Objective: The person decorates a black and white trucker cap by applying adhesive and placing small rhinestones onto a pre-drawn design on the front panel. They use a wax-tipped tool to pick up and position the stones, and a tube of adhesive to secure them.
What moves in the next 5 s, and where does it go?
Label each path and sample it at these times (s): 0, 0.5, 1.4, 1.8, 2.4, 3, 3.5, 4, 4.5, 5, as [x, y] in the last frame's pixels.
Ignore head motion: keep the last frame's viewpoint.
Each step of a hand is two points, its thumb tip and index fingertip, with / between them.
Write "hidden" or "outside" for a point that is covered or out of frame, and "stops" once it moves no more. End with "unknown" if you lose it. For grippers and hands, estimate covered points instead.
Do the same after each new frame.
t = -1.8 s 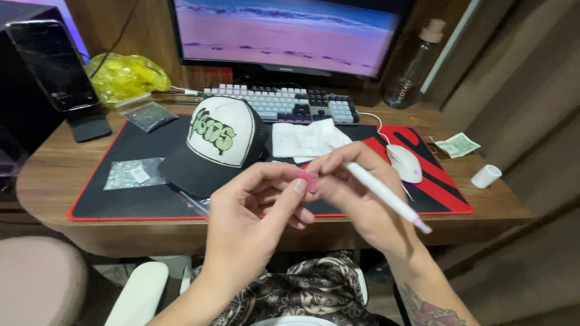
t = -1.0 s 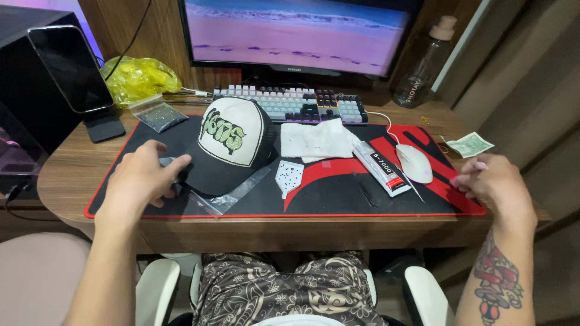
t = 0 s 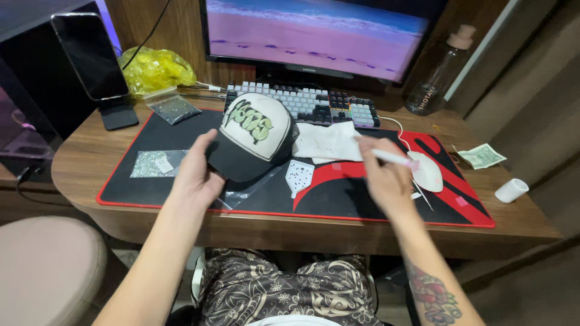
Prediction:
black and white trucker cap: [251, 136] [241, 129] [208, 92] [216, 93] [280, 130] [344, 156] [343, 163] [344, 164] [340, 161] [284, 127]
white rhinestone picker pen: [390, 157] [335, 142] [314, 136] [321, 135] [480, 128] [536, 186] [540, 193] [542, 193] [538, 188] [478, 141]
left hand: [218, 129]/[223, 135] [231, 137]/[229, 128] [214, 127]/[211, 106] [220, 121]/[226, 105] [261, 159]/[284, 130] [334, 241]/[351, 190] [340, 263]/[351, 203] [342, 266]/[355, 205] [336, 260]/[345, 208] [258, 185]/[267, 187]
right hand: [364, 142]/[356, 141] [311, 154]/[310, 156] [299, 154]/[300, 157] [303, 151]/[303, 154] [433, 138]/[419, 144] [466, 166]/[457, 164] [481, 172]/[471, 172] [477, 173]/[468, 172] [471, 169]/[463, 168] [428, 135]/[421, 137]

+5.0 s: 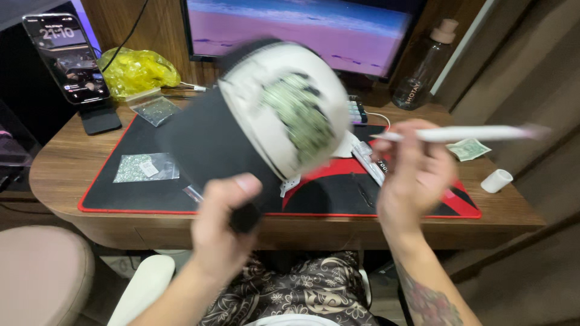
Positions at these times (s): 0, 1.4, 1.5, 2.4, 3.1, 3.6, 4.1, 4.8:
black and white trucker cap: [261, 127] [202, 104] [203, 104] [282, 151] [288, 151] stops
white rhinestone picker pen: [458, 134] [297, 134] [298, 134] [467, 166] [480, 179] stops
left hand: [241, 187]/[250, 188] [206, 150]/[217, 140] [210, 147]/[222, 137] [291, 217]/[310, 179] [307, 242]/[319, 184] [309, 247]/[319, 185] [309, 252]/[312, 191] [310, 253]/[313, 190]
right hand: [410, 130]/[403, 132] [282, 151]/[284, 156] [283, 151]/[285, 156] [402, 148]/[396, 145] [414, 154]/[406, 149] [414, 152]/[407, 149] stops

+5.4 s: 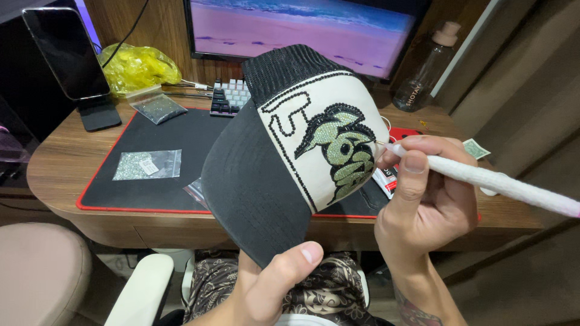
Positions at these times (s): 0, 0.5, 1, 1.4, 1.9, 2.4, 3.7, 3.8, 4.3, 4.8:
black and white trucker cap: [293, 150] [291, 152] [291, 151] [289, 150] [289, 149] [287, 150] [262, 141] [265, 141] stops
white rhinestone picker pen: [485, 178] [485, 180] [481, 185] [478, 187] [476, 187] [467, 208] [373, 218] [374, 219] [376, 223] [382, 233]
left hand: [314, 244]/[326, 181] [314, 249]/[322, 188] [312, 249]/[324, 188] [311, 242]/[325, 180] [310, 243]/[322, 183] [306, 242]/[324, 184] [303, 232]/[311, 240] [304, 235]/[298, 243] [303, 236]/[300, 254] [305, 242]/[294, 260]
right hand: [418, 151]/[412, 149] [415, 154]/[408, 150] [414, 156]/[408, 151] [411, 157]/[405, 149] [410, 156]/[406, 148] [402, 164]/[400, 151] [360, 233]/[345, 219] [361, 233]/[345, 221] [360, 239]/[348, 226] [365, 250]/[354, 246]

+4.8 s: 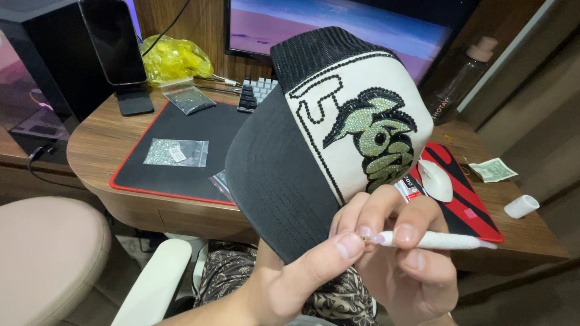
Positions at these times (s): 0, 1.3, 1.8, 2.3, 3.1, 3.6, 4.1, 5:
white rhinestone picker pen: [432, 240] [441, 249] [436, 243] [435, 241] [436, 239] [440, 231] [437, 235] [441, 270]
left hand: [356, 239]/[339, 257] [346, 237]/[370, 189] [344, 235]/[353, 267] [344, 233]/[352, 270] [344, 227]/[353, 256] [342, 222]/[369, 196] [346, 221]/[374, 213] [348, 222]/[347, 268]
right hand: [411, 255]/[401, 250] [408, 264]/[413, 264] [414, 257]/[399, 251] [411, 255]/[397, 248] [414, 246]/[375, 219] [436, 236]/[383, 211] [423, 243]/[377, 215] [395, 266]/[386, 239]

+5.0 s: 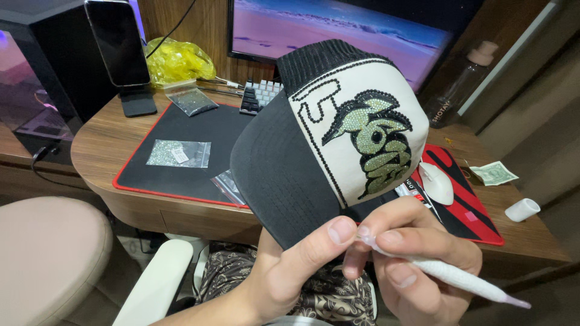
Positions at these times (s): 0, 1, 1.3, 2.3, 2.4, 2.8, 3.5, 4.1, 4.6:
white rhinestone picker pen: [444, 272] [442, 255] [434, 250] [428, 241] [426, 237] [421, 230] [420, 225] [410, 222] [413, 224]
left hand: [352, 224]/[351, 269] [344, 221]/[370, 204] [354, 226]/[371, 257] [352, 225]/[359, 276] [350, 224]/[364, 252] [356, 228]/[359, 277] [353, 223]/[372, 180] [359, 228]/[383, 214] [355, 225]/[373, 173]
right hand: [397, 268]/[389, 241] [407, 261]/[396, 240] [409, 258]/[394, 241] [411, 250]/[386, 231] [411, 245]/[388, 228] [410, 234]/[380, 220] [408, 227]/[375, 224] [408, 221]/[377, 220] [405, 225]/[375, 219]

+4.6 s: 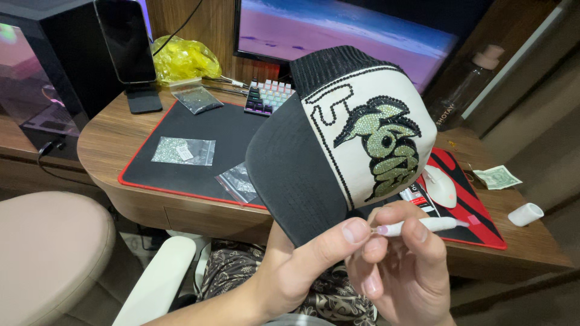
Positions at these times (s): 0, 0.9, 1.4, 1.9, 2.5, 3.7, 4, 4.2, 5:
black and white trucker cap: [336, 143] [223, 78] [232, 86] [240, 92] [242, 93] [245, 92] [265, 105] [297, 128] [343, 160]
white rhinestone picker pen: [420, 225] [358, 144] [345, 143] [344, 141] [335, 147] [344, 143] [401, 141] [472, 162] [515, 234]
left hand: [363, 224]/[381, 173] [190, 101]/[195, 60] [204, 101]/[213, 69] [208, 97]/[222, 73] [213, 99]/[223, 78] [217, 101]/[228, 77] [247, 119]/[257, 102] [287, 148]/[304, 137] [334, 200]/[338, 158]
right hand: [411, 226]/[381, 220] [336, 151]/[333, 155] [325, 156]/[323, 159] [325, 153]/[324, 157] [317, 159]/[315, 166] [323, 157]/[321, 159] [369, 147]/[365, 147] [409, 159]/[400, 160] [455, 207]/[448, 200]

